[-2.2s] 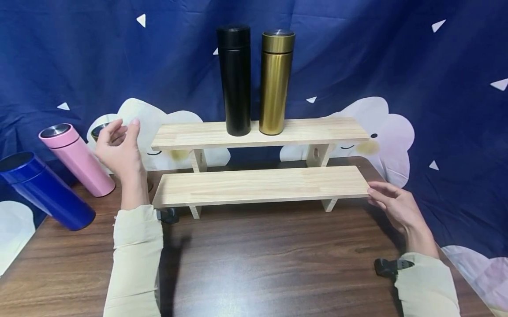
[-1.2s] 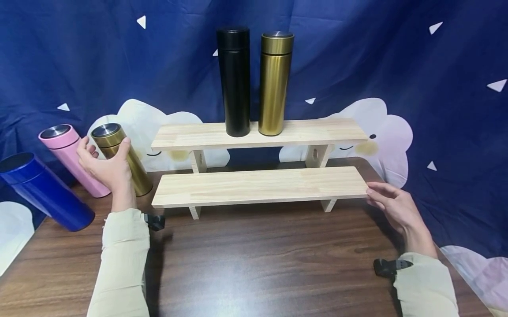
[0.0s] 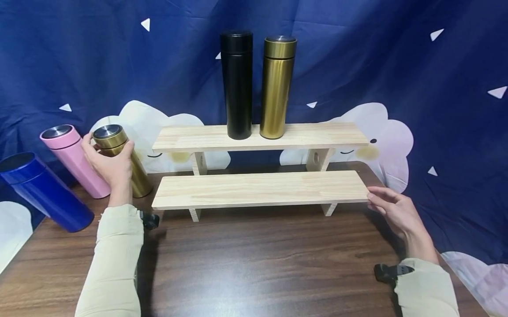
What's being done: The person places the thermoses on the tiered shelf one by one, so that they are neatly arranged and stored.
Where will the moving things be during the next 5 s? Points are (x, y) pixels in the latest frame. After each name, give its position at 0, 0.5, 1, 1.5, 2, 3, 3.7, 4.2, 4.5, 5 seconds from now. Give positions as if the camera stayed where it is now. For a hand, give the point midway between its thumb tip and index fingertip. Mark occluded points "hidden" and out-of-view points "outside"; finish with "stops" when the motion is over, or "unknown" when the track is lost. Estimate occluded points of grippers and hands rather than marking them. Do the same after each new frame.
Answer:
gold thermos: (125, 161) (125, 162) (128, 157) (135, 151) (137, 147) (142, 133) (148, 121) (155, 107) (159, 98) (166, 86)
left hand: (119, 136) (119, 135) (129, 130) (141, 127) (146, 123) (160, 109) (176, 96) (183, 81) (186, 72) (190, 58)

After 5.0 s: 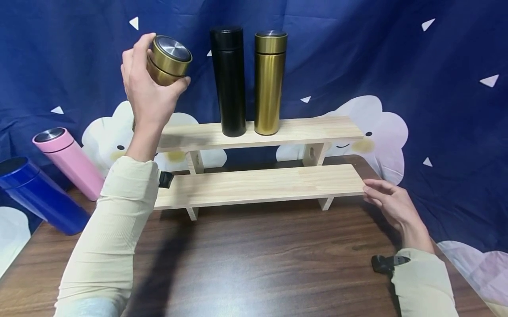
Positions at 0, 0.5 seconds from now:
left hand: (179, 56) (165, 43)

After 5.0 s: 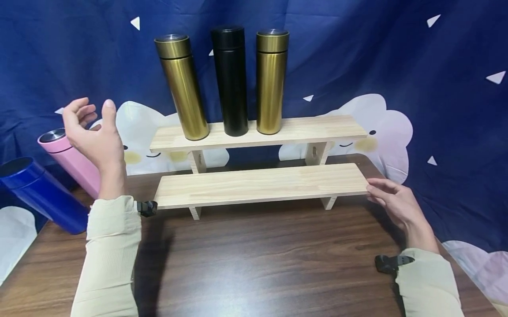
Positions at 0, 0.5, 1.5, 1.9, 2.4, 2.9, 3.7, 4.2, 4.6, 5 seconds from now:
blue thermos: (47, 196) (47, 196) (47, 196) (47, 196) (47, 196) (47, 195) (46, 195) (47, 195) (52, 193) (58, 192)
left hand: (105, 100) (74, 118) (31, 155) (25, 169) (26, 181) (32, 184) (33, 180) (36, 178) (45, 174) (52, 171)

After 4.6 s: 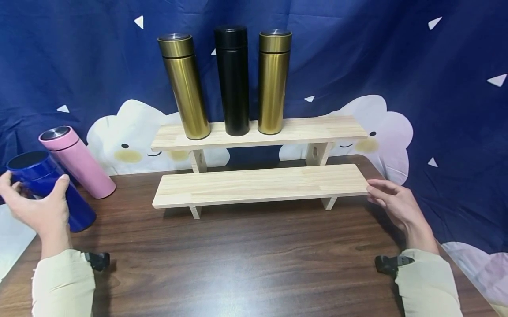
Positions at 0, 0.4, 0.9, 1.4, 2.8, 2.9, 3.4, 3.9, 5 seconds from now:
blue thermos: (54, 191) (59, 190) (62, 185) (76, 173) (109, 166) (113, 165) (132, 164) (150, 161) (179, 152)
left hand: (45, 172) (53, 169) (59, 164) (78, 152) (127, 151) (131, 150) (151, 148) (174, 148) (206, 139)

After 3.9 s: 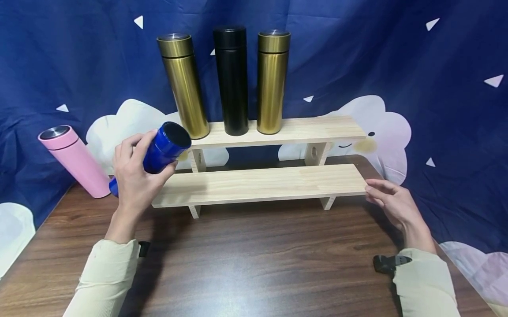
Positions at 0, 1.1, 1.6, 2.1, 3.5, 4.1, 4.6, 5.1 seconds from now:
blue thermos: (149, 160) (178, 152) (194, 152) (209, 148) (247, 146) (254, 145) stops
left hand: (173, 148) (205, 139) (223, 139) (234, 135) (255, 124) (256, 124) stops

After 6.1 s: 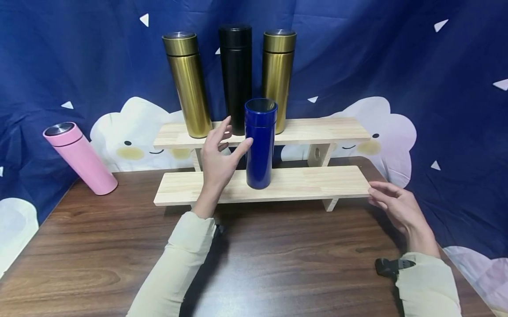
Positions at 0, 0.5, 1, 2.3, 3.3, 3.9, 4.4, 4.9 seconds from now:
left hand: (246, 129) (216, 130) (178, 132) (116, 147) (64, 146) (71, 138) (71, 134) (74, 138)

